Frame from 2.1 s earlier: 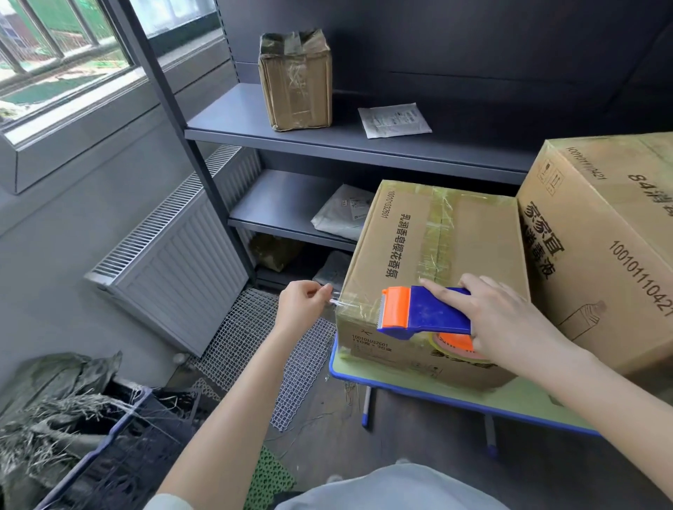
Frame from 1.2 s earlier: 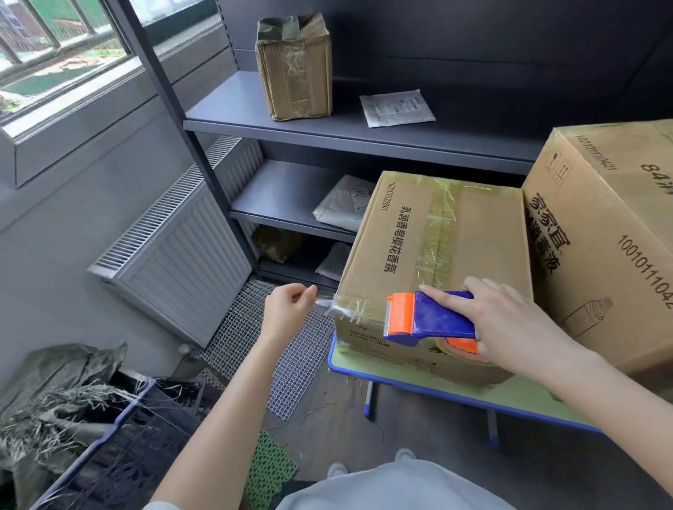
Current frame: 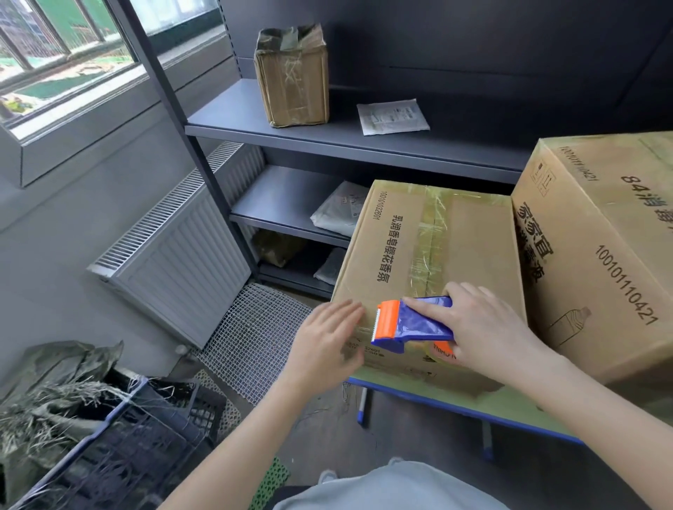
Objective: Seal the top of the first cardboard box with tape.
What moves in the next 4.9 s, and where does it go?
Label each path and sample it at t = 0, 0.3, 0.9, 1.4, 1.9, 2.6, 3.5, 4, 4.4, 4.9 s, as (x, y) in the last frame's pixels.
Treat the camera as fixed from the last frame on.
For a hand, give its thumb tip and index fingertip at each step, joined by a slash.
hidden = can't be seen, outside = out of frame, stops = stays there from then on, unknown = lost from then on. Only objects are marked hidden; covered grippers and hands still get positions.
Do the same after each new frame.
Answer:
orange and blue tape dispenser: (421, 324) (408, 313) (455, 317) (513, 323) (517, 347) (533, 352) (496, 341) (553, 356) (503, 356) (505, 377)
medium cardboard box with red stripe: (429, 273) (421, 269) (413, 271) (411, 279) (413, 275) (422, 275) (396, 258) (399, 254) (401, 253) (393, 250)
left hand: (360, 341)/(360, 309) (341, 325)/(347, 298) (341, 312)/(341, 292) (330, 306)/(327, 288) (382, 336)/(377, 303) (379, 331)/(374, 313) (391, 314)/(385, 295) (388, 309)/(381, 290) (405, 348)/(410, 301) (421, 340)/(431, 315)
right hand: (426, 328)/(400, 280) (407, 320)/(391, 272) (473, 311)/(435, 271) (528, 315)/(489, 274) (533, 341)/(490, 297) (532, 350)/(503, 300) (500, 351)/(472, 301) (565, 362)/(533, 306) (499, 359)/(475, 317) (507, 356)/(470, 345)

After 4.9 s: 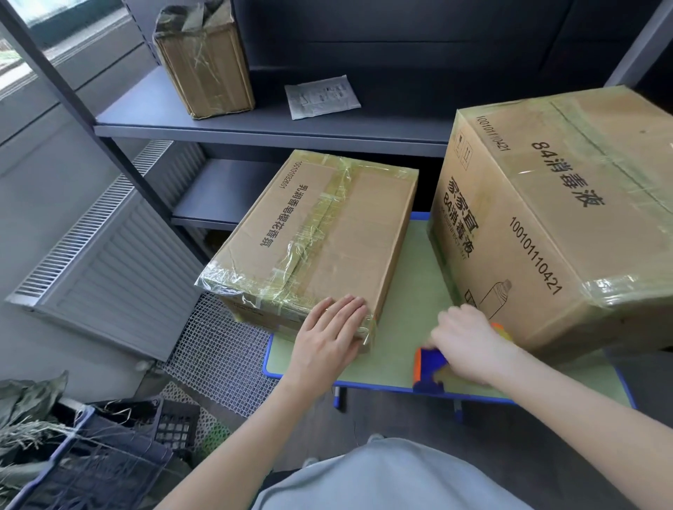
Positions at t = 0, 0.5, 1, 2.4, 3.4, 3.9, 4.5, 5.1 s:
orange and blue tape dispenser: (436, 360) (475, 337) (386, 229) (371, 231) stops
medium cardboard box with red stripe: (316, 245) (312, 247) (311, 254) (327, 250) stops
left hand: (356, 334)/(363, 307) (351, 349)/(359, 308) (313, 339)/(313, 303) (394, 334)/(404, 315) (409, 336)/(407, 310) (408, 314)/(407, 317) (298, 311)/(297, 289) (230, 304)/(225, 280)
right hand: (439, 338)/(406, 331) (491, 326)/(437, 307) (391, 241)/(376, 190) (411, 327)/(409, 301) (412, 333)/(413, 324) (404, 294)/(414, 304) (339, 327)/(322, 289) (274, 318)/(266, 273)

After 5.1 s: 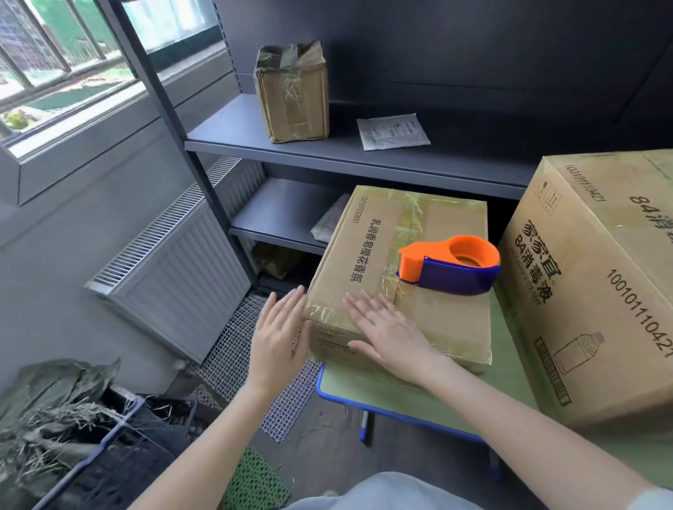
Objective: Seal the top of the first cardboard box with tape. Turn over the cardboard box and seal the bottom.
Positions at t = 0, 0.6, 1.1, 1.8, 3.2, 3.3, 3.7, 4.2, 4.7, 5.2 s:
orange and blue tape dispenser: (450, 265) (450, 265) (450, 265) (450, 265) (450, 265) (450, 265) (448, 265) (446, 267) (496, 244) outside
left hand: (310, 319)/(304, 295) (299, 322)/(299, 303) (323, 351)/(298, 316) (301, 323)/(298, 310) (411, 348)/(419, 328) (412, 354)/(418, 329) (352, 313)/(348, 292) (357, 320)/(353, 299) (435, 333)/(441, 314) (602, 294)/(643, 257)
right hand: (347, 339)/(344, 293) (308, 317)/(293, 287) (296, 323)/(288, 291) (300, 314)/(286, 295) (423, 351)/(419, 311) (424, 349)/(421, 309) (473, 285)/(482, 252) (451, 276)/(460, 269) (497, 263)/(510, 251) outside

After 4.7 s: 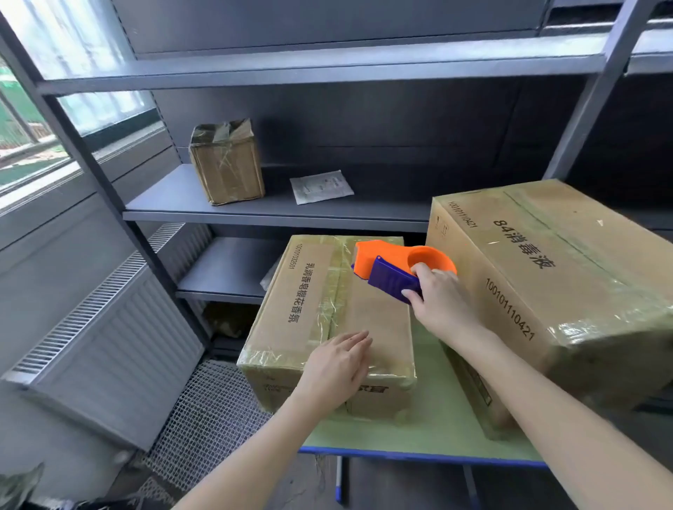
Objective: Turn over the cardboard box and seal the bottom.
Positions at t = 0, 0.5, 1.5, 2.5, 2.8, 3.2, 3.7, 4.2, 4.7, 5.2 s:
orange and blue tape dispenser: (402, 270) (556, 261) (554, 267) stops
medium cardboard box with red stripe: (332, 319) (332, 319) (332, 319) (331, 300) (329, 300) (382, 307) (379, 309) (386, 308) (364, 311) (341, 304)
left hand: (365, 357)/(370, 339) (478, 299)/(497, 266) (300, 328)/(299, 302) (288, 344)/(267, 277) (350, 336)/(349, 280) (358, 366)/(343, 292) (335, 355)/(337, 309) (333, 359)/(330, 311) (307, 351)/(307, 304) (350, 346)/(346, 313)
right hand: (402, 286)/(410, 275) (545, 275)/(555, 264) (345, 342)/(351, 306) (324, 367)/(342, 312) (337, 337)/(352, 261) (369, 353)/(361, 288) (335, 342)/(331, 295) (339, 344)/(323, 312) (323, 340)/(299, 313) (381, 335)/(342, 301)

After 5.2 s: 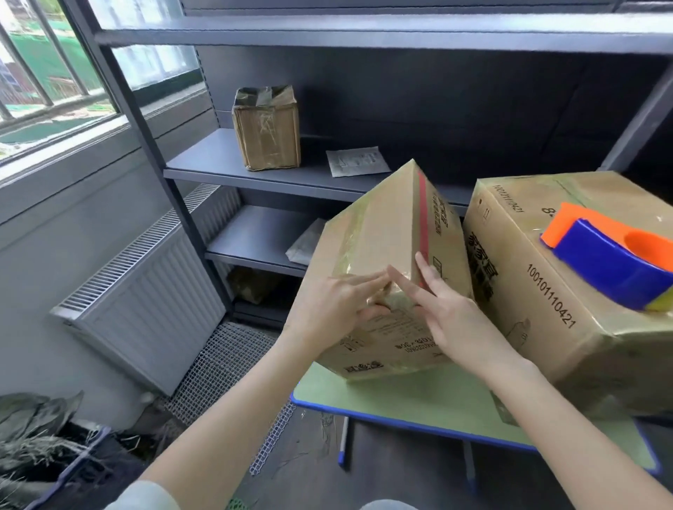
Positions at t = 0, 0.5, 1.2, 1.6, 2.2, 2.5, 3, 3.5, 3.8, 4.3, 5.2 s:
orange and blue tape dispenser: (612, 257) (612, 257) (612, 257) (612, 257) (612, 257) (612, 257) (612, 257) (612, 257) (648, 239) (635, 238) (372, 264)
medium cardboard box with red stripe: (384, 271) (395, 282) (388, 295) (374, 305) (376, 305) (384, 310) (385, 307) stops
left hand: (386, 313)/(386, 282) (409, 332)/(412, 291) (355, 315)/(358, 295) (351, 357)/(361, 337) (311, 352)/(337, 314) (352, 359)/(352, 307) (382, 355)/(366, 296) (411, 292)/(409, 275) (526, 243)/(527, 223) (539, 228)/(549, 209) (321, 252)/(327, 257)
right hand: (419, 306)/(389, 266) (469, 332)/(456, 279) (390, 351)/(398, 302) (430, 350)/(408, 305) (320, 374)/(360, 309) (386, 385)/(373, 316) (420, 367)/(402, 309) (440, 289)/(431, 265) (572, 237)/(563, 223) (574, 250)/(616, 255) (368, 269)/(371, 270)

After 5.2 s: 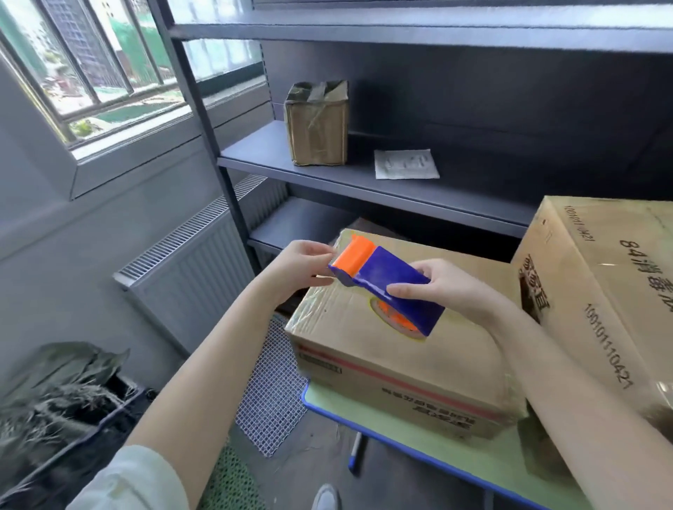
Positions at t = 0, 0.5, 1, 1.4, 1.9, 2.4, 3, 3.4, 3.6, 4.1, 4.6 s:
orange and blue tape dispenser: (387, 284) (359, 282) (341, 263) (361, 257) (388, 270) (389, 270) (390, 271) (390, 271) (389, 271) (388, 272) (378, 270)
left hand: (340, 261)/(346, 267) (328, 265)/(330, 275) (315, 252)/(312, 268) (285, 245)/(283, 256) (286, 252)/(283, 264) (287, 248)/(287, 260) (314, 286)/(314, 294) (316, 289)/(301, 282) (312, 257)/(310, 266) (341, 272)/(328, 246) (340, 274)/(332, 251)
right hand: (383, 288)/(389, 287) (349, 309)/(370, 261) (353, 278)/(351, 228) (380, 254)/(353, 223) (403, 256)/(370, 235) (401, 263)/(380, 234) (398, 265)/(383, 235) (397, 268)/(383, 235) (396, 264)/(380, 235) (393, 267)/(379, 235) (385, 268)/(371, 234)

